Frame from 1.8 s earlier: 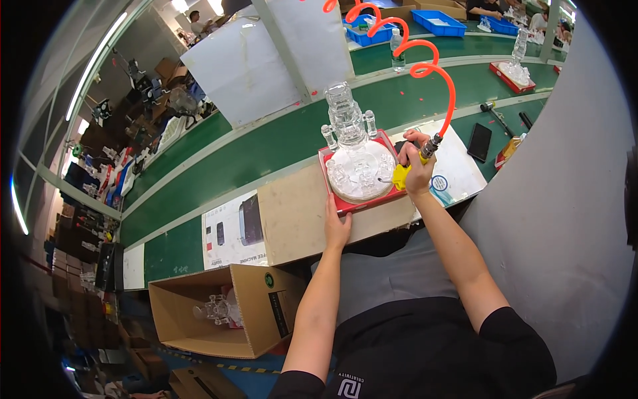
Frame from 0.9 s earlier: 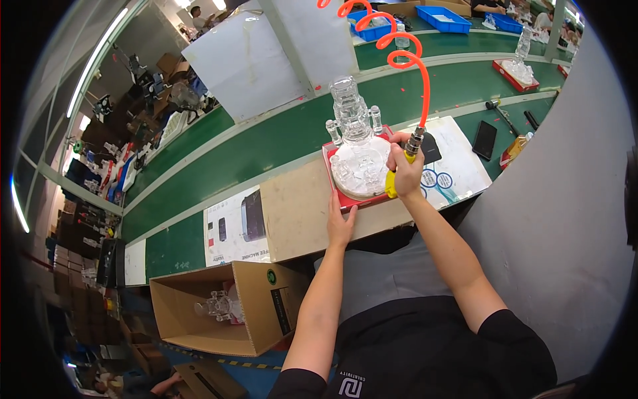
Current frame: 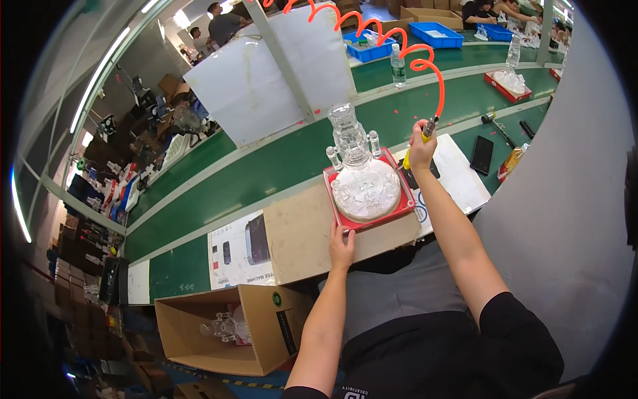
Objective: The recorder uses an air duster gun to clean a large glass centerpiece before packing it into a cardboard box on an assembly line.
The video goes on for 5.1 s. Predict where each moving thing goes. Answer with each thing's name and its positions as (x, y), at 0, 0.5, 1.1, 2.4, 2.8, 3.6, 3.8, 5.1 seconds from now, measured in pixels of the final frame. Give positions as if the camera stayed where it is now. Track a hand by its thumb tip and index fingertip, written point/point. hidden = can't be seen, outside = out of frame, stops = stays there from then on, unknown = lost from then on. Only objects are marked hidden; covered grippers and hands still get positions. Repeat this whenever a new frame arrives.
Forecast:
yellow air duster gun: (413, 154) (412, 142) (398, 264) (388, 267) (389, 268) (400, 265) (457, 235) (459, 240)
left hand: (353, 231)/(349, 229) (350, 226)/(349, 222) (383, 265)/(385, 255) (387, 276)/(383, 271) (388, 276)/(385, 270) (390, 277)/(388, 273) (386, 277)/(385, 275) (276, 311)/(272, 303)
right hand: (417, 124)/(417, 125) (423, 113)/(421, 115) (385, 258)/(382, 252) (378, 266)/(378, 263) (377, 266)/(378, 263) (390, 261)/(386, 257) (445, 221)/(440, 215) (351, 104)/(352, 72)

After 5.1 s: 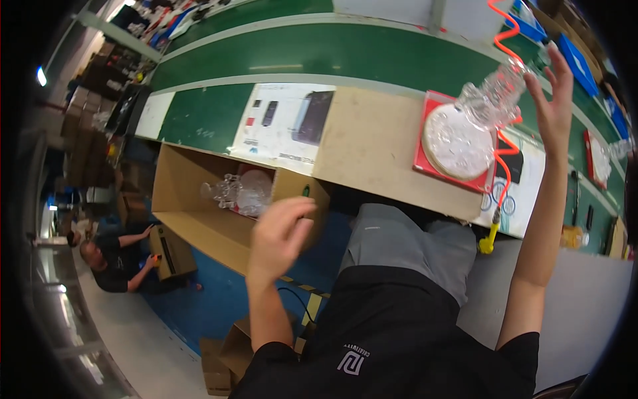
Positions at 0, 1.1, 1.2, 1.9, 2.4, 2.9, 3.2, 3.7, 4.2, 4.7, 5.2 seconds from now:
glass centerpiece on red base: (471, 128) (382, 77) (369, 79) (272, 59) (252, 122) (251, 146) (217, 214) (258, 214) stops
open cardboard box: (237, 207) (228, 211) (226, 212) (227, 209) (225, 198) (213, 210) (209, 209) (219, 204) (215, 208) (214, 205) (210, 202)
left hand: (308, 221)/(309, 209) (198, 252)/(191, 231) (198, 253)/(190, 233) (207, 254)/(183, 245) (219, 233)/(209, 234) (206, 231)/(208, 229) (203, 241)/(201, 236) (206, 244)/(203, 237) (203, 244)/(203, 237) (206, 242)/(205, 237) (207, 239)/(204, 233)
right hand: (529, 71)/(548, 48) (391, 26)/(415, 5) (385, 33)/(403, 2) outside outside (183, 18)/(196, 18) (168, 155)/(169, 132) (212, 192)/(217, 173) (210, 209)/(226, 198) (237, 208)/(248, 201) (271, 219)/(278, 215)

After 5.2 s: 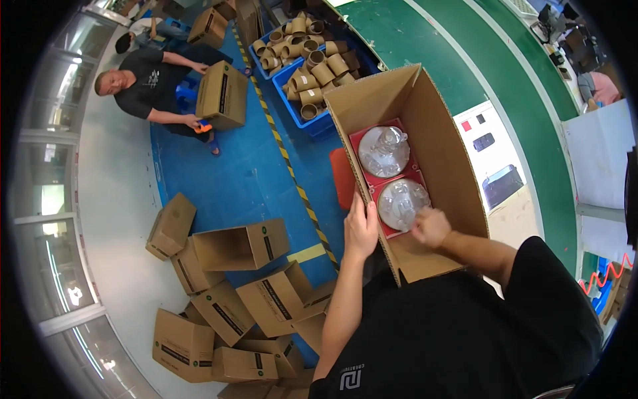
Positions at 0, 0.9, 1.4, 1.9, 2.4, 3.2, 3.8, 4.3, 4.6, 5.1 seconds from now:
glass centerpiece on red base: (404, 204) (394, 228) hidden hidden hidden hidden (241, 170) (241, 170) (241, 170) hidden
glass centerpiece on red base: (384, 152) (380, 146) hidden hidden hidden (224, 168) (224, 168) (224, 168) (224, 168) hidden
open cardboard box: (405, 175) (387, 168) (250, 197) (227, 182) (243, 151) (236, 163) stops
open cardboard box: (314, 319) (314, 319) (314, 319) (314, 319) (314, 319) (324, 342) (324, 309) (293, 319) (289, 303) (351, 213)
left hand: (368, 202)/(360, 185) (317, 263)/(320, 260) (331, 318)/(334, 315) (365, 324)/(369, 321) (357, 324)/(363, 323) (332, 308)/(335, 313) (336, 295)/(333, 296) (277, 349)/(278, 347) (242, 340)/(243, 337) (283, 244)/(280, 236)
right hand: (413, 220)/(418, 221) (357, 189)/(360, 175) (252, 189)/(245, 180) (203, 160)/(203, 158) (238, 159)/(238, 156) (350, 179)/(353, 181) (382, 233)/(387, 229) (407, 250)/(408, 250) (433, 262)/(431, 262) (447, 326)/(449, 333)

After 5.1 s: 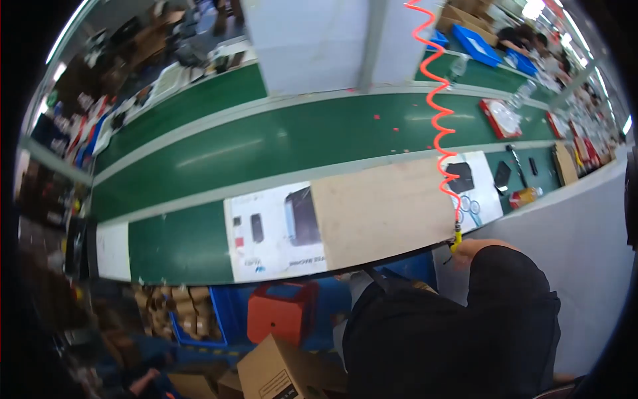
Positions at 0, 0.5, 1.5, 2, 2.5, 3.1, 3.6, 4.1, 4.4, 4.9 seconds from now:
yellow air duster gun: (457, 242) (448, 230) (464, 232) (495, 231) (452, 235) (435, 252) (473, 239) (444, 247) (405, 260) (394, 264)
open cardboard box: (281, 372) (264, 332) (263, 331) (285, 336) stops
left hand: outside (241, 324)/(240, 320) (228, 297)/(218, 293) (341, 293)/(340, 285) (350, 287)/(345, 289) (351, 287)/(347, 287) (349, 292)/(348, 291) (351, 289)/(350, 291) (349, 286)/(349, 290) (348, 285)/(348, 288)
right hand: (445, 269)/(454, 265) (437, 230)/(445, 220) (442, 203)/(441, 211) (484, 172)/(478, 193) (439, 199)/(436, 210) (429, 204)/(422, 216) (454, 198)/(450, 213) (433, 208)/(428, 218) (399, 226)/(395, 234) (388, 231)/(384, 239)

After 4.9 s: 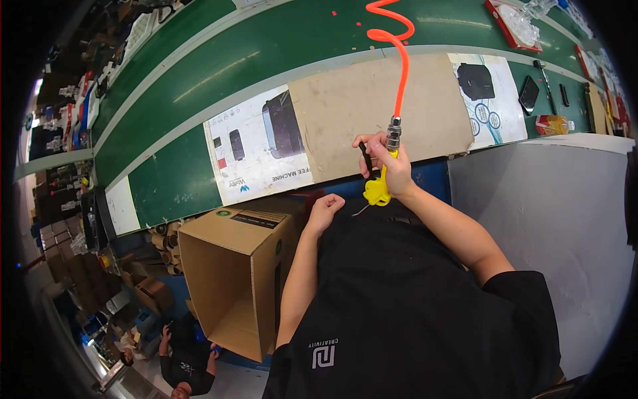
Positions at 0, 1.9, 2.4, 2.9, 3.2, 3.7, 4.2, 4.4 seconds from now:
yellow air duster gun: (380, 185) (463, 174) (455, 162) (451, 168) stops
left hand: (343, 200)/(344, 204) (320, 190)/(322, 186) outside (281, 181)/(289, 176) (333, 175)/(337, 173) (332, 174)/(336, 172) (330, 163)/(335, 162) (337, 169)/(341, 168)
right hand: (375, 141)/(371, 151) (449, 146)/(447, 150) (448, 160)/(458, 154) (427, 186)/(428, 189) (389, 203)/(387, 205) (364, 203)/(360, 207) (359, 223)/(350, 220) (357, 217)/(344, 203)

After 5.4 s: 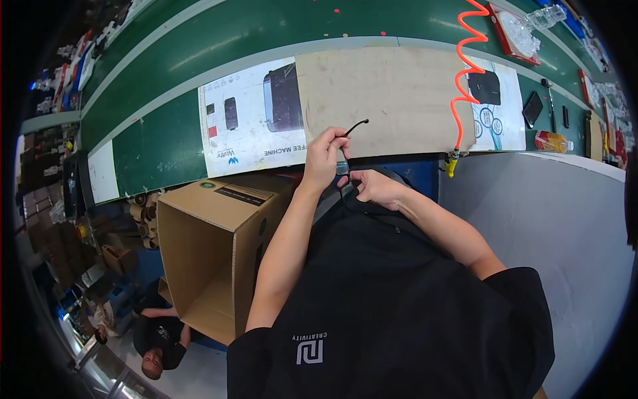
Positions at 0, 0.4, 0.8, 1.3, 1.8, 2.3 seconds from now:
black-framed eyeglasses: (347, 182) (353, 185) (352, 187) (341, 182) (361, 200) (361, 209)
left hand: (341, 137)/(346, 137) (347, 147)/(352, 146) (342, 150)/(346, 149) (331, 137)/(336, 137) (345, 163)/(348, 161) (327, 157)/(346, 169)
right hand: (354, 208)/(338, 187) (358, 197)/(344, 174) (359, 198)/(346, 178) (353, 201)/(338, 188) (351, 194)/(341, 181) (360, 202)/(345, 183)

